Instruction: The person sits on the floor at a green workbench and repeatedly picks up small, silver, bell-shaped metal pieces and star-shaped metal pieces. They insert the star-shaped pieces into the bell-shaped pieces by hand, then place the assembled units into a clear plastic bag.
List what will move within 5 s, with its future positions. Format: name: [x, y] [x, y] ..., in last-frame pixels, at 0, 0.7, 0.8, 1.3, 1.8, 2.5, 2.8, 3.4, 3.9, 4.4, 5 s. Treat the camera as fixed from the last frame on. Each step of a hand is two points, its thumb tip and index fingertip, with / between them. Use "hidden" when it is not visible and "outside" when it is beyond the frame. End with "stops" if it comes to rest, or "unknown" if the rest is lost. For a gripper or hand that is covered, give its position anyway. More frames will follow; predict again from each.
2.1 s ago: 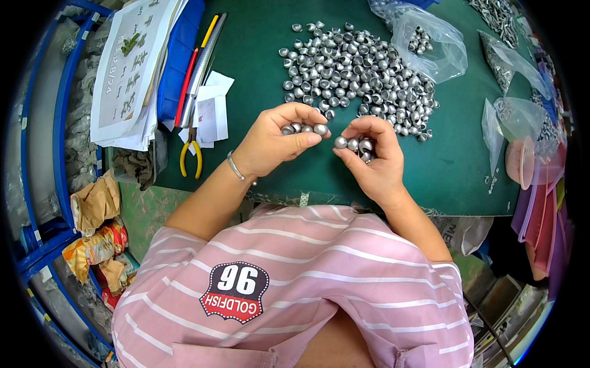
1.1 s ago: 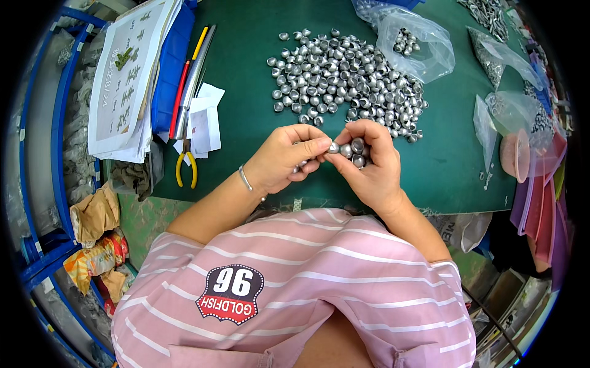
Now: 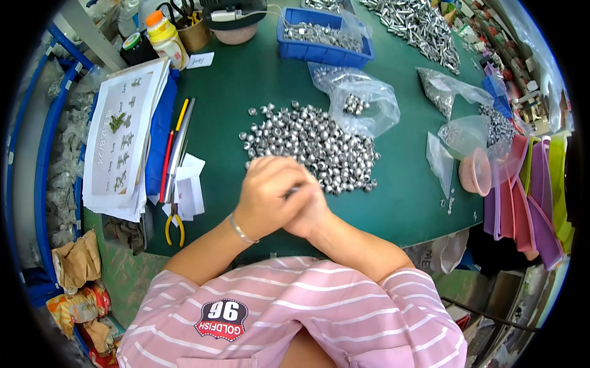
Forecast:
clear plastic bag of metal bells: [358, 99] [356, 95] [358, 97] [360, 61] [348, 106] [348, 105] [355, 71] [365, 113] stops
pile of silver metal bells: [311, 144] [311, 144] [311, 144] [311, 144] [314, 154] [319, 161] stops
handful of silver metal bells: hidden hidden hidden hidden hidden hidden hidden hidden hidden [328, 208] [302, 207]
handful of silver metal bells: hidden hidden hidden hidden hidden hidden hidden [366, 206] [363, 209] [344, 210] [347, 212]
left hand: [310, 190]/[299, 179] [245, 170]/[244, 162] [254, 168]/[250, 157] [336, 45]/[324, 36] [272, 120]/[272, 113] [271, 181]/[259, 148] [290, 240]/[275, 178] [301, 214]/[312, 192] [337, 234]/[345, 219] [323, 210]/[326, 198] [320, 213]/[324, 205]
right hand: [294, 156]/[271, 164] [381, 88]/[385, 85] [385, 98]/[397, 93] [399, 60]/[396, 59] [350, 154]/[361, 130] [370, 142]/[371, 122] [381, 62]/[388, 52] [363, 213]/[369, 204] [369, 214]/[364, 203] [343, 218]/[347, 206] [344, 217]/[350, 208]

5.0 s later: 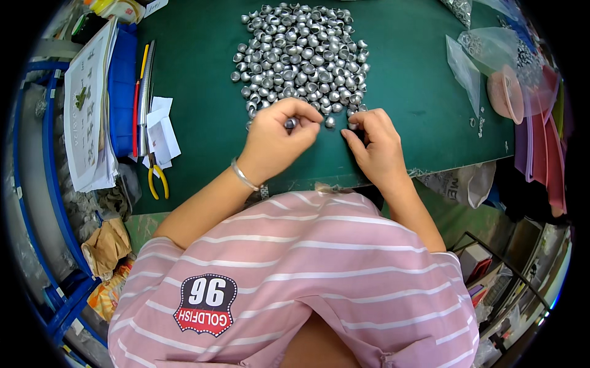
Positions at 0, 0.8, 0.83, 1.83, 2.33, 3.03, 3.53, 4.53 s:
handful of silver metal bells: [290, 123] [333, 133] [334, 133] [318, 135] [315, 133] [317, 138] [285, 126] [272, 127]
handful of silver metal bells: [354, 126] [372, 137] [372, 137] [371, 152] [371, 157] [370, 162] hidden hidden
left hand: [315, 129]/[319, 118] [331, 135]/[340, 126] [331, 135]/[340, 126] [341, 136]/[346, 136] [340, 140]/[342, 134] [336, 139]/[345, 135] [282, 112]/[303, 105] [280, 116]/[290, 109]
right hand: [351, 133]/[357, 120] [383, 124]/[370, 127] [383, 124]/[371, 128] [346, 150]/[367, 125] [345, 150]/[368, 129] [345, 152]/[365, 135] [335, 151]/[338, 136] [326, 127]/[328, 120]

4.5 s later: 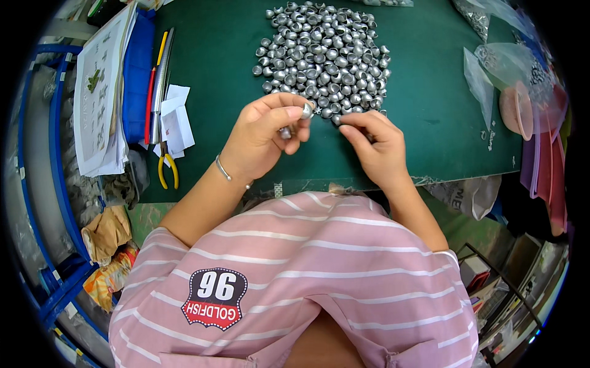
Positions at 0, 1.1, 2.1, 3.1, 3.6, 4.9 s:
handful of silver metal bells: [293, 124] hidden hidden hidden [295, 77] [292, 64]
left hand: [302, 115]/[312, 108] [320, 124]/[322, 116] [314, 100]/[308, 83] [316, 76]/[306, 63] [307, 62]/[313, 76] [303, 63]/[295, 55]
right hand: [345, 129]/[347, 122] [341, 121]/[345, 111] [342, 92]/[355, 78] [333, 75]/[337, 63] [360, 61]/[348, 58] [371, 46]/[347, 43]

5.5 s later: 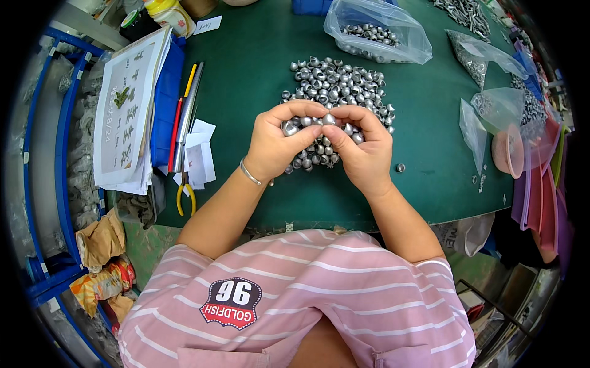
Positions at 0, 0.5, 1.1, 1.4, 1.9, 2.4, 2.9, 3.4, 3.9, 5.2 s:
clear plastic bag of metal bells: [378, 35] [378, 35] [373, 33] [373, 37] [378, 52] stops
handful of silver metal bells: [352, 132] [373, 70] [385, 27] hidden hidden hidden hidden hidden hidden hidden
handful of silver metal bells: hidden hidden hidden [308, 141] [322, 140] [311, 142] [310, 152] [308, 160] hidden [300, 172]
left hand: [318, 127]/[320, 110] [361, 132]/[354, 130] [288, 98]/[284, 97] [314, 144]/[311, 134] [312, 140]/[321, 131] [300, 138]/[315, 133] [319, 167]/[319, 157] [317, 164]/[315, 154] [274, 142]/[286, 131] [303, 157]/[314, 151]
right hand: [326, 130]/[332, 113] [352, 116]/[335, 109] [399, 7]/[391, 9] [390, 32]/[398, 24] [340, 142]/[339, 135] [364, 145]/[361, 128] [346, 153]/[350, 141] [376, 147]/[354, 150] [331, 166]/[331, 160] [341, 167]/[338, 161]

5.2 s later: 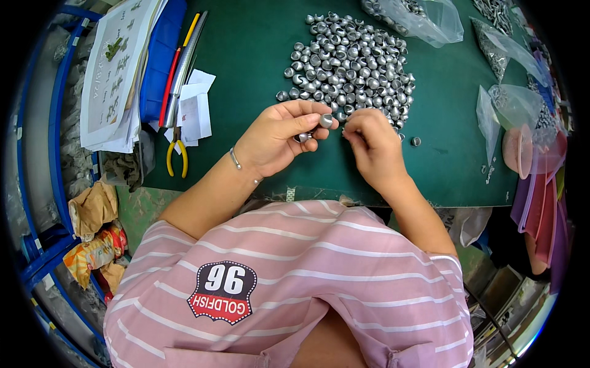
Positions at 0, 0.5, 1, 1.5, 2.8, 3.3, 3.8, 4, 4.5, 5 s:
handful of silver metal bells: [309, 132] [288, 113] [332, 124] [291, 126] [272, 95] [264, 112] [292, 89] [276, 90] [304, 81] [305, 84]
handful of silver metal bells: hidden hidden [372, 131] hidden [364, 128] [363, 121] [361, 113] [378, 113] [380, 106] [381, 100]
left hand: [314, 115]/[327, 110] [318, 120]/[319, 112] [323, 124]/[337, 126] [293, 134]/[294, 120] [289, 96]/[288, 88] [270, 82]/[279, 85] [296, 93]/[292, 86] [292, 90]/[291, 89] [318, 81]/[315, 74] [306, 53]/[321, 68]
right hand: [354, 132]/[352, 125] [343, 121]/[343, 112] [378, 111]/[363, 108] [319, 129]/[305, 120] [370, 92]/[356, 104] [337, 97]/[343, 91] [366, 81]/[352, 88] [383, 76]/[367, 88] [341, 88]/[337, 73] [391, 73]/[368, 73]

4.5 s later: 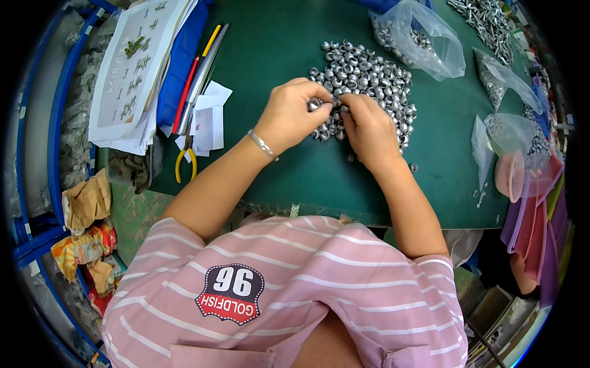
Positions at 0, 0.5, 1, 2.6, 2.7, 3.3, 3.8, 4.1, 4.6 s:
handful of silver metal bells: [315, 105] [319, 110] [359, 135] hidden hidden hidden hidden hidden hidden
handful of silver metal bells: hidden hidden hidden [317, 139] [316, 140] [308, 140] [328, 141] [299, 144] [317, 120]
handful of silver metal bells: hidden hidden hidden [370, 149] [370, 150] [373, 154] [376, 158] [381, 156] [388, 153]
left hand: [328, 106]/[326, 100] [323, 81]/[335, 96] [386, 129]/[376, 127] [316, 149]/[321, 132] [315, 149]/[320, 132] [309, 141]/[316, 132] [324, 146]/[329, 137] [299, 118]/[310, 128] [317, 126]/[322, 114]
right hand: [349, 114]/[347, 100] [396, 104]/[376, 103] [375, 102]/[353, 93] [370, 157]/[371, 139] [369, 158]/[373, 137] [389, 169]/[387, 156] [384, 157]/[378, 146] [352, 151]/[350, 144] [378, 134]/[372, 135]

